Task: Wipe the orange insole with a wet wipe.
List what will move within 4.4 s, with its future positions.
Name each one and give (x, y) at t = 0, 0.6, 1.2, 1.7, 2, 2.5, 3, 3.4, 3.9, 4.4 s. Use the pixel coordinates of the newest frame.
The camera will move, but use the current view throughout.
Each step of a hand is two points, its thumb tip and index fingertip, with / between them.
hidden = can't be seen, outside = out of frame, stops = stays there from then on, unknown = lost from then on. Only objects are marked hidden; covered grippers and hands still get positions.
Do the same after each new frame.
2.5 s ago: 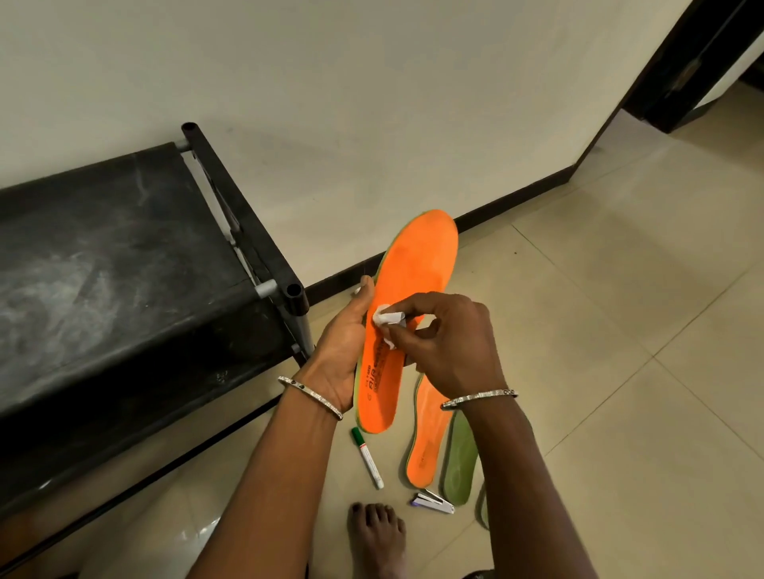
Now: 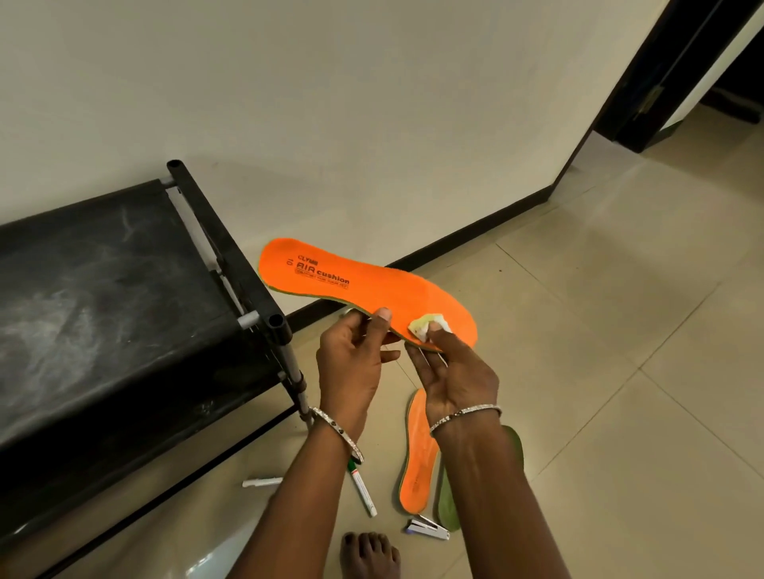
bright orange insole: (368, 288) (360, 287) (357, 283) (347, 280) (359, 281) (372, 289) (397, 291) (393, 274) (380, 283) (376, 277)
white wet wipe: (429, 325) (397, 329) (419, 329) (433, 332) (396, 327) (439, 333) (445, 324) (402, 327) (386, 336) (391, 336)
left hand: (386, 309)/(391, 310) (373, 317)/(384, 319) (363, 312)/(373, 311) (356, 306)/(365, 310) (369, 309)/(380, 310) (373, 313)/(381, 311) (389, 328)/(384, 321) (387, 330)/(392, 327) (378, 335)/(381, 331) (379, 334)/(383, 333)
right hand: (426, 328)/(430, 329) (391, 329)/(390, 321) (417, 327)/(418, 325) (430, 327)/(433, 327) (389, 326)/(389, 323) (433, 326)/(442, 321) (440, 318)/(451, 312) (401, 332)/(400, 322) (385, 340)/(381, 330) (391, 338)/(387, 325)

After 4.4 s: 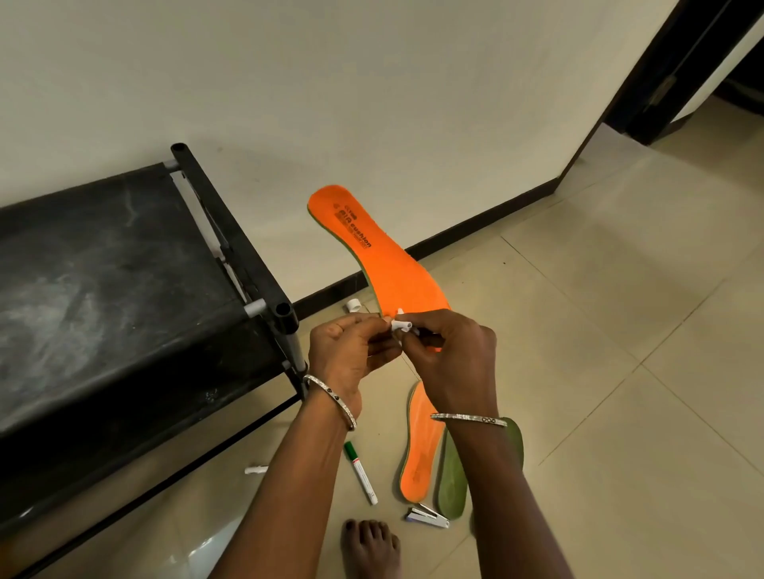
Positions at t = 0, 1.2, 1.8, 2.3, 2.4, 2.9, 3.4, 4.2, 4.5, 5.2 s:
bright orange insole: (387, 265) (364, 249) (376, 257) (405, 252) (402, 252) (385, 239) (391, 243) (388, 243) (398, 240) (437, 285)
white wet wipe: (401, 325) (450, 326) (450, 329) (439, 331) (429, 325) (402, 330) (405, 331) (403, 327) (441, 325) (453, 323)
left hand: (388, 323)/(393, 322) (379, 315)/(373, 311) (386, 320)/(382, 315) (404, 322)/(400, 308) (401, 320)/(398, 309) (389, 318)/(382, 307) (392, 321)/(387, 311) (392, 319)/(385, 307) (389, 322)/(380, 306) (390, 334)/(398, 323)
right hand: (401, 327)/(398, 314) (448, 329)/(450, 322) (447, 327)/(455, 321) (436, 327)/(446, 320) (424, 325)/(434, 318) (400, 333)/(403, 333) (405, 339)/(402, 330) (404, 336)/(402, 323) (439, 326)/(443, 319) (448, 329)/(453, 316)

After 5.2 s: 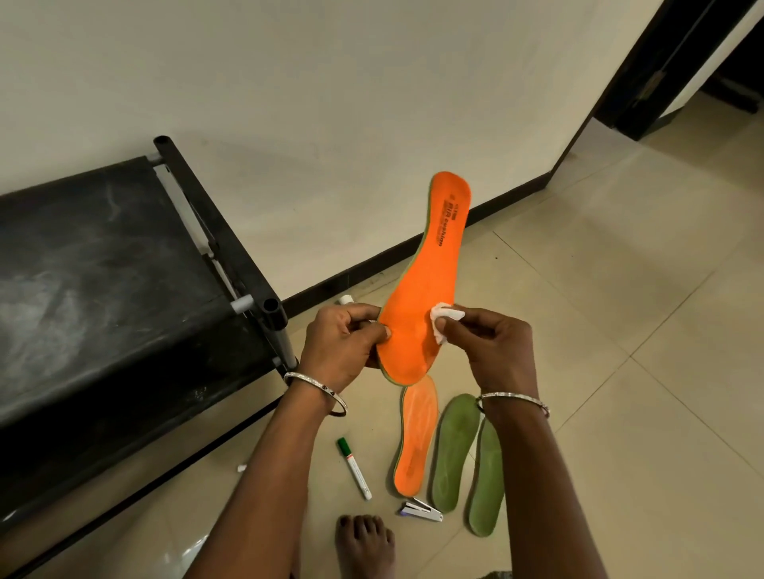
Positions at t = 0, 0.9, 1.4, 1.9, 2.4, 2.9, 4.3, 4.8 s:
bright orange insole: (429, 279) (429, 291) (417, 300) (416, 298) (414, 299) (416, 303) (417, 363) (410, 368)
white wet wipe: (444, 316) (396, 312) (385, 321) (381, 326) (405, 327) (388, 332) (431, 311) (400, 319)
left hand: (382, 328)/(390, 317) (379, 312)/(384, 308) (370, 311)/(380, 315) (366, 309)/(375, 310) (368, 305)/(371, 299) (371, 309)/(379, 309) (385, 311)/(385, 311) (378, 311)/(383, 315)
right hand: (439, 323)/(445, 310) (398, 313)/(397, 305) (389, 331)/(384, 316) (384, 336)/(377, 320) (405, 336)/(400, 322) (392, 342)/(382, 325) (430, 306)/(439, 300) (403, 317)/(402, 304)

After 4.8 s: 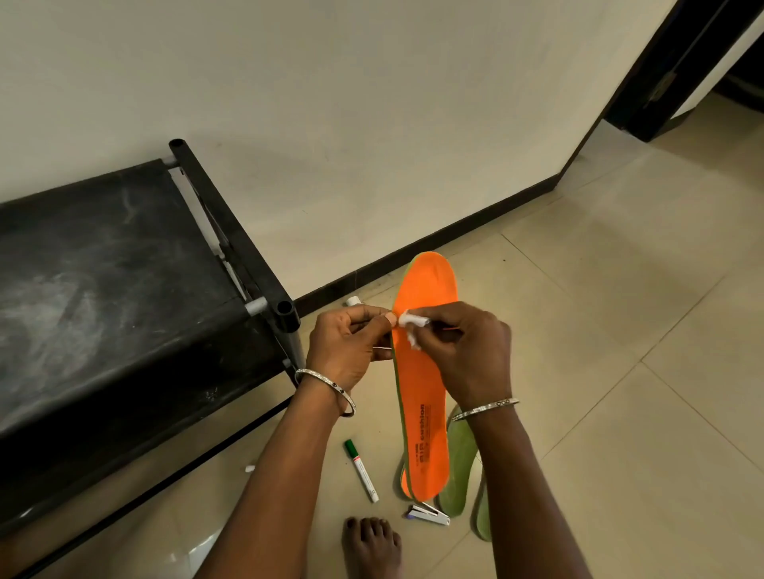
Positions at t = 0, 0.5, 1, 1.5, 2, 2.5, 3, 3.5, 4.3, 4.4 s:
bright orange insole: (421, 372) (419, 380) (428, 383) (431, 382) (426, 383) (431, 386) (427, 382) (420, 369) (424, 372) (424, 375)
white wet wipe: (412, 324) (412, 330) (422, 320) (423, 317) (420, 319) (424, 321) (426, 321) (441, 317) (408, 338) (408, 336)
left hand: (389, 315)/(394, 319) (390, 316)/(395, 321) (400, 319)/(405, 321) (401, 321)/(405, 321) (399, 323)/(404, 322) (402, 327)/(405, 327) (396, 322)/(403, 325) (399, 317)/(414, 323) (413, 347)/(420, 303) (411, 353)/(426, 309)
right hand: (415, 321)/(414, 309) (412, 329)/(411, 317) (421, 319)/(420, 308) (423, 315)/(424, 305) (416, 313)/(425, 312) (422, 315)/(429, 311) (425, 314)/(436, 306) (439, 307)/(453, 306) (411, 328)/(410, 323) (408, 324)/(411, 324)

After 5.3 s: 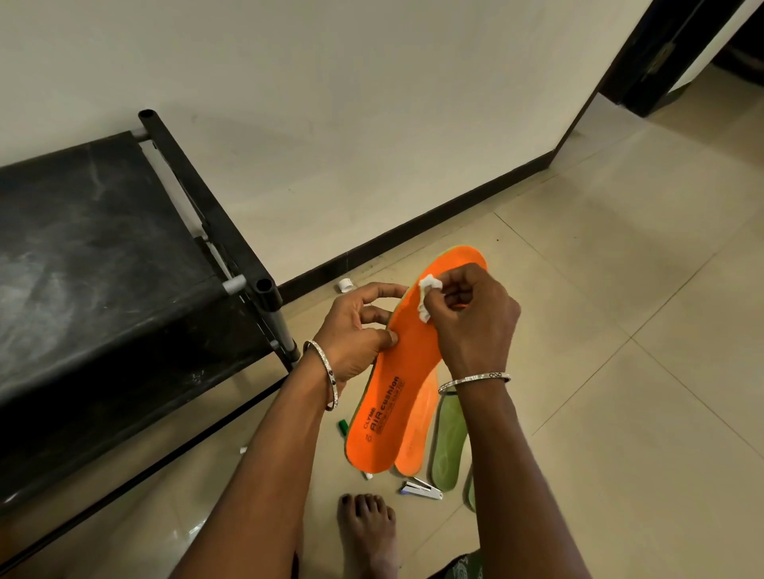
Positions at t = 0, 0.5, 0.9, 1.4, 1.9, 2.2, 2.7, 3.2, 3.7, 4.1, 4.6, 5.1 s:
bright orange insole: (408, 355) (403, 358) (402, 357) (405, 358) (400, 365) (401, 362) (403, 357) (403, 333) (402, 324) (400, 324) (405, 336) (389, 316)
white wet wipe: (427, 294) (422, 296) (419, 288) (432, 287) (454, 282) (481, 286) (469, 286) (439, 294) (409, 299) (382, 309) (389, 302) (401, 313)
left hand: (394, 335)/(410, 292) (388, 339)/(407, 296) (388, 338)/(406, 295) (388, 337)/(407, 294) (386, 343)/(409, 303) (382, 343)/(406, 301) (383, 339)/(405, 297) (381, 325)/(392, 279) (379, 313)/(380, 269) (377, 300)/(382, 273) (375, 287)/(384, 291) (356, 284)/(363, 282)
right hand: (430, 277)/(439, 283) (424, 283)/(429, 285) (424, 276)/(427, 271) (437, 277)/(440, 269) (459, 271)/(465, 264) (485, 273)/(490, 269) (472, 277)/(477, 271) (442, 289)/(440, 280) (410, 292)/(410, 286) (384, 305)/(380, 297) (391, 295)/(390, 291) (400, 304)/(399, 300)

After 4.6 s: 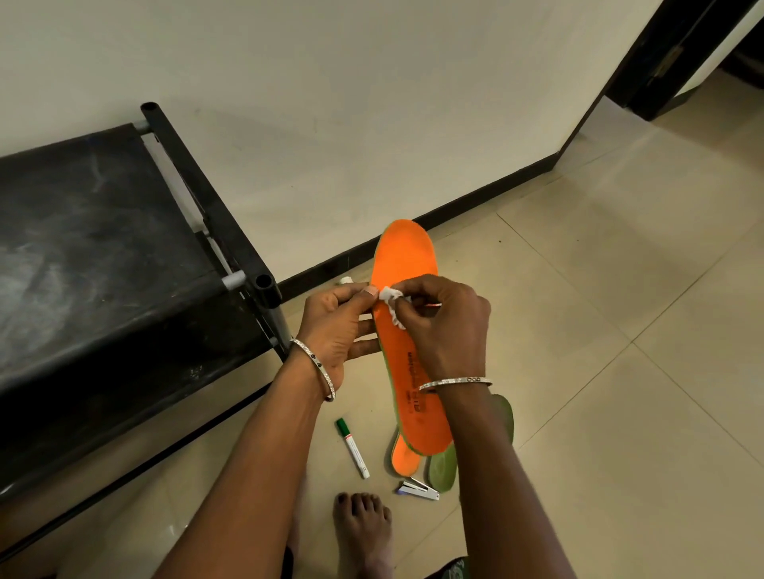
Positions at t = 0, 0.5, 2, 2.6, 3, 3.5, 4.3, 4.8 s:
bright orange insole: (406, 335) (390, 315) (392, 272) (390, 271) (384, 276) (378, 275) (367, 266) (375, 274)
white wet wipe: (390, 301) (403, 313) (403, 310) (410, 298) (387, 355) (379, 360) (396, 339) (391, 329)
left hand: (377, 286)/(385, 290) (357, 282)/(365, 281) (374, 295)/(372, 280) (373, 290)/(374, 276) (367, 290)/(370, 279) (359, 288)/(364, 278) (354, 288)/(356, 276) (360, 293)/(363, 280)
right hand: (392, 295)/(392, 290) (401, 304)/(401, 300) (405, 304)/(406, 304) (410, 296)/(410, 292) (382, 347)/(382, 336) (377, 354)/(369, 343) (391, 334)/(393, 324) (385, 320)/(389, 314)

